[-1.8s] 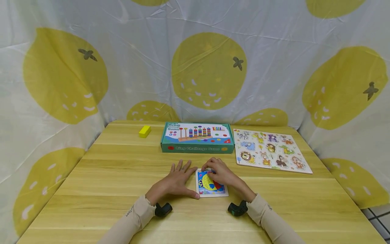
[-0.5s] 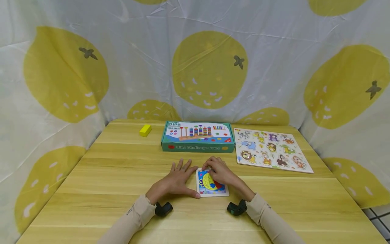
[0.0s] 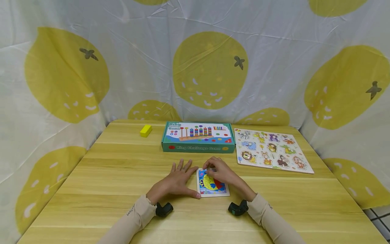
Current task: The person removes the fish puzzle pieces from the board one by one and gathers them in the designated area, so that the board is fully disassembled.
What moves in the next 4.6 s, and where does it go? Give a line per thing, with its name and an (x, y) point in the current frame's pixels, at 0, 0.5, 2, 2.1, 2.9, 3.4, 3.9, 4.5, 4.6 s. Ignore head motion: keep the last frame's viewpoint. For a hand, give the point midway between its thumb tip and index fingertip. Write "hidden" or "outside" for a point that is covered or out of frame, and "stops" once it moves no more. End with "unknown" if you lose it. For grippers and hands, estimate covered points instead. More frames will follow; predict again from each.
blue fish puzzle corner piece: (203, 174) (203, 173) (207, 171) (210, 170) (229, 172) (233, 174) stops
right hand: (201, 172) (200, 171) (204, 168) (208, 167) (227, 169) (231, 170) stops

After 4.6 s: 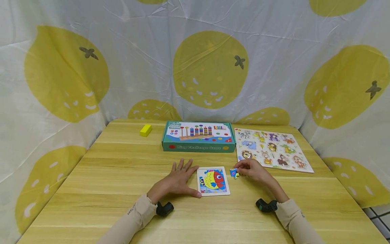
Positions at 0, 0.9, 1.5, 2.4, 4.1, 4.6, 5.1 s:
right hand: (232, 170) (232, 170) (226, 164) (208, 172) stops

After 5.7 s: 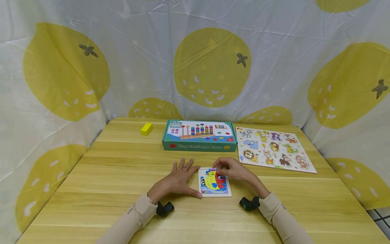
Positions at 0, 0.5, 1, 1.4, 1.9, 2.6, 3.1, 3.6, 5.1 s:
yellow and blue fish puzzle edge piece: (213, 173) (213, 173) (213, 172) (216, 163) (236, 164) (246, 173) (246, 173) (246, 173) hidden
right hand: (211, 171) (211, 171) (211, 170) (217, 161) (236, 162) (247, 171) (247, 171) (246, 171) (216, 170)

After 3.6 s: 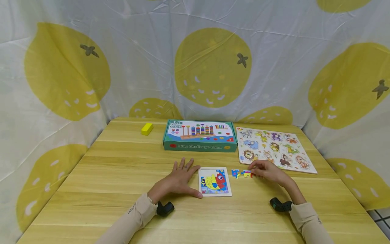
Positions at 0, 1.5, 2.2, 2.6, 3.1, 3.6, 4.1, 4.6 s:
right hand: (247, 171) (216, 170) (219, 175) stops

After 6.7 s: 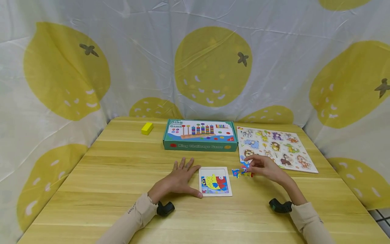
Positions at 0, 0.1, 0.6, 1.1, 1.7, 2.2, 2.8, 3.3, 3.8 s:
blue and red fish puzzle corner piece: (245, 166) (247, 166) (255, 169) (258, 172) (260, 173) (259, 173) (259, 174) (259, 176) hidden
right hand: (242, 166) (244, 166) (252, 168) (258, 171) (258, 173) (258, 173) (258, 172) (245, 168) (225, 168)

